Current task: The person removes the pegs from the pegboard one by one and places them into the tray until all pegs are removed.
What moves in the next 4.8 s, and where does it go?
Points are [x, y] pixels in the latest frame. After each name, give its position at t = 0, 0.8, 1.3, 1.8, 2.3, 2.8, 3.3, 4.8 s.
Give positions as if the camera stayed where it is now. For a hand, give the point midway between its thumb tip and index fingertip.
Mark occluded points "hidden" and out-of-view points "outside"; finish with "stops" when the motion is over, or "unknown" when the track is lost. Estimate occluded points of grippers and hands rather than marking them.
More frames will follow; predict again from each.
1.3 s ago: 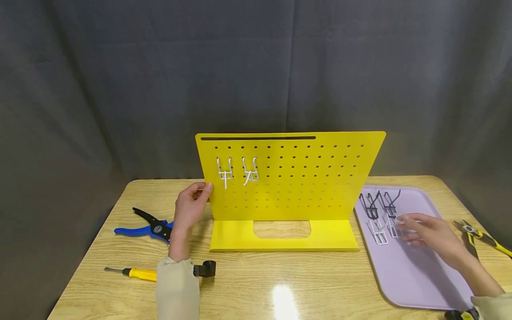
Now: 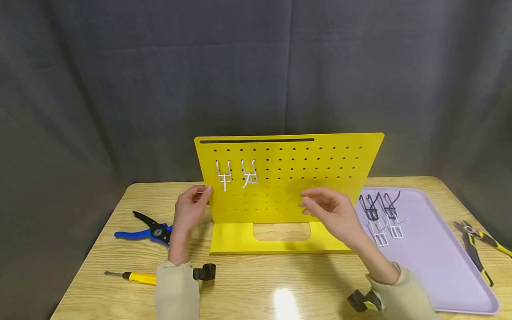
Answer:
white wire peg hook: [250, 175] [249, 174] [249, 173] [249, 173] [249, 174] [263, 177] [299, 190] [417, 212]
right hand: [302, 197] [248, 185] [242, 185] [246, 184] [246, 187] [262, 191] [298, 203] [416, 213]

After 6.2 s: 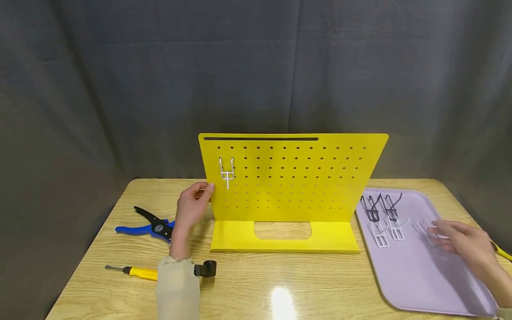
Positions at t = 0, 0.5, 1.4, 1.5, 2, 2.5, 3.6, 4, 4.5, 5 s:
right hand: [423, 219] [422, 221] [426, 209] [423, 206] [382, 195] [329, 196] [262, 194] [238, 189] [228, 184] [224, 184]

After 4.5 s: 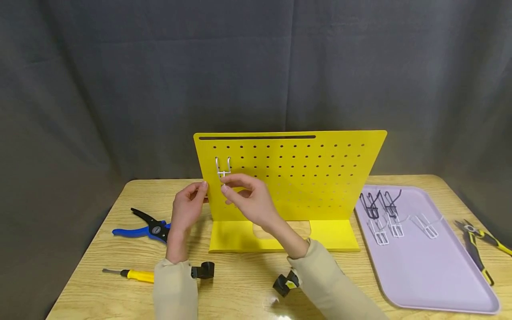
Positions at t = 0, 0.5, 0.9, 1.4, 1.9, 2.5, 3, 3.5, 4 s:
white wire peg hook: [223, 172] [223, 171] [219, 175] [224, 186] [249, 203] [303, 213] [361, 229] [411, 250] [422, 255]
right hand: [225, 184] [222, 184] [220, 188] [228, 193] [253, 208] [305, 214] [362, 224] [404, 237] [418, 241]

